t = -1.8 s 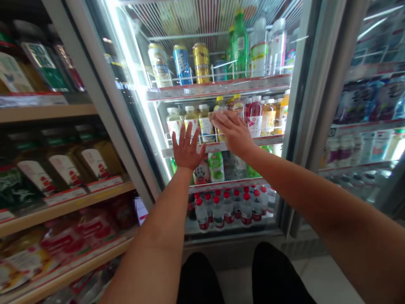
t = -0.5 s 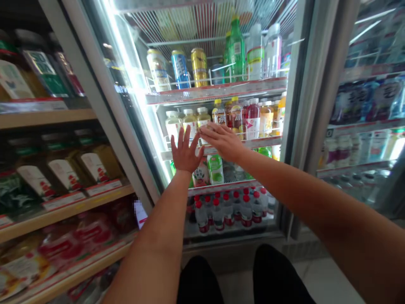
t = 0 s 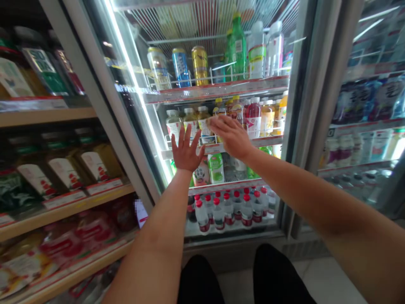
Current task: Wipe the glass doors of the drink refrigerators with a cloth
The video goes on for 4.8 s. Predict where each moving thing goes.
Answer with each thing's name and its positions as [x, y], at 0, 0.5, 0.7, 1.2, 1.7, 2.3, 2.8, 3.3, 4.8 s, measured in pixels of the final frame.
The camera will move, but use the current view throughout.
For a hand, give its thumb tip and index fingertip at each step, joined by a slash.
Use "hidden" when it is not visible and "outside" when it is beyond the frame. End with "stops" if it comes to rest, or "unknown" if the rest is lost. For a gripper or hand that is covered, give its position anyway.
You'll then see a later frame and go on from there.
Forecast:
small white cloth: [213, 123] [220, 124] [212, 147] [219, 127] [223, 118] [214, 140] [217, 135] [217, 148] [220, 147]
right hand: [223, 136]/[204, 124] [227, 140]/[210, 130] [224, 149]/[207, 143] [228, 140]/[211, 133] [229, 134]/[214, 123] [222, 148]/[207, 141] [225, 145]/[208, 136] [227, 150]/[211, 143] [229, 151]/[214, 143]

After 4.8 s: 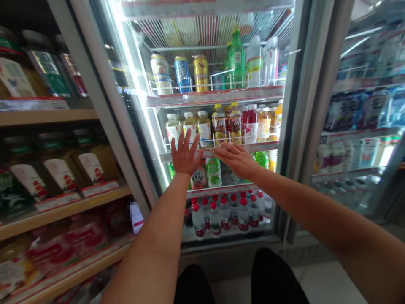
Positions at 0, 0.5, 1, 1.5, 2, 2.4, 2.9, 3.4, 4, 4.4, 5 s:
small white cloth: [218, 150] [228, 133] [227, 142] [222, 157] [209, 155] [207, 150] [215, 157] [217, 161] [225, 166] [225, 170] [203, 146]
left hand: [203, 149]/[200, 134] [203, 149]/[199, 134] [203, 149]/[199, 134] [219, 170]/[215, 152] [213, 170]/[215, 157] [210, 165]/[214, 152] [218, 170]/[222, 156] [217, 172]/[224, 158] [221, 175]/[231, 163] [220, 175]/[231, 164] [205, 161]/[209, 147]
right hand: [228, 155]/[213, 147] [234, 147]/[221, 137] [232, 154]/[219, 144] [220, 162]/[220, 154] [232, 156]/[232, 140] stops

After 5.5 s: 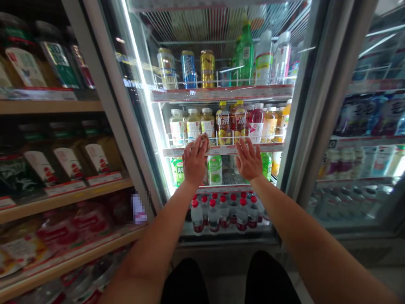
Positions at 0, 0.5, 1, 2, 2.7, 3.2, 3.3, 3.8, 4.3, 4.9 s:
small white cloth: [203, 142] [201, 151] [213, 167] [202, 146] [210, 153] [216, 162] [209, 151] [205, 141] [199, 134] [211, 146]
left hand: [204, 158]/[210, 145] [201, 164]/[208, 152] [207, 172]/[217, 165] [199, 156]/[208, 146] [205, 160]/[214, 151] [209, 164]/[221, 157] [205, 158]/[216, 150] [204, 155]/[213, 143] [201, 149]/[208, 136] [213, 160]/[221, 147]
right hand: [236, 157]/[236, 142] [236, 157]/[235, 142] [236, 157]/[235, 142] [236, 151]/[233, 139] [234, 138]/[237, 120] stops

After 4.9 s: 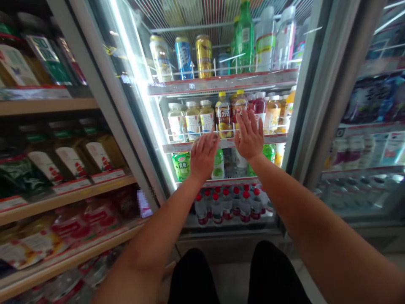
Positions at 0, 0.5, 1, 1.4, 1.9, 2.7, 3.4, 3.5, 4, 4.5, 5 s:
small white cloth: [211, 140] [210, 151] [223, 160] [221, 143] [226, 153] [235, 138] [245, 129] [241, 137] [224, 156] [230, 156] [237, 137]
left hand: [213, 154]/[220, 141] [218, 160]/[224, 148] [218, 163]/[230, 158] [218, 152]/[230, 142] [219, 158]/[233, 148] [234, 155]/[231, 132] [202, 145]/[198, 129] stops
right hand: [237, 132]/[236, 115] [237, 133]/[236, 115] [237, 132]/[236, 114] [237, 132]/[236, 115] [237, 132]/[236, 115] [241, 137]/[233, 125] [247, 144]/[237, 132] [242, 151]/[232, 139] [234, 159]/[220, 151] [237, 160]/[223, 153] [244, 150]/[231, 138]

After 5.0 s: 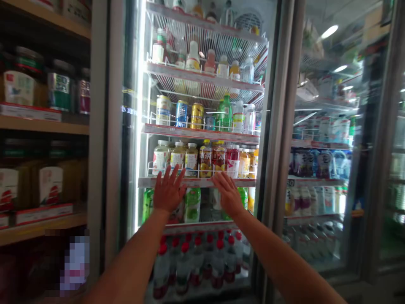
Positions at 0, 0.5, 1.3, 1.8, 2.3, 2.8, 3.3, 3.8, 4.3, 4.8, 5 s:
small white cloth: [218, 179] [218, 175] [206, 183] [212, 174] [214, 172] [211, 178] [203, 184] [199, 194] [205, 204] [224, 195] [241, 176]
right hand: [223, 191]/[212, 180] [220, 189]/[211, 177] [211, 195]/[201, 184] [215, 188]/[205, 176] [216, 188]/[208, 175] [214, 192]/[205, 180] [206, 196]/[197, 185] [205, 203]/[193, 194] [215, 207]/[201, 200] [233, 200]/[220, 192] [244, 189]/[236, 178]

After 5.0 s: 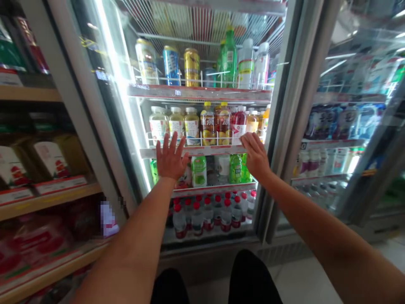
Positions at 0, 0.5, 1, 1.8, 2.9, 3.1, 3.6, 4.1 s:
small white cloth: [246, 140] [250, 150] [224, 161] [200, 142] [224, 131] [234, 141] [250, 151] [251, 163]
right hand: [249, 154]/[241, 142] [253, 160]/[247, 149] [234, 164]/[221, 155] [203, 152]/[191, 143] [230, 143]/[217, 134] [239, 151]/[226, 142] [257, 156]/[244, 146] [256, 168]/[245, 158]

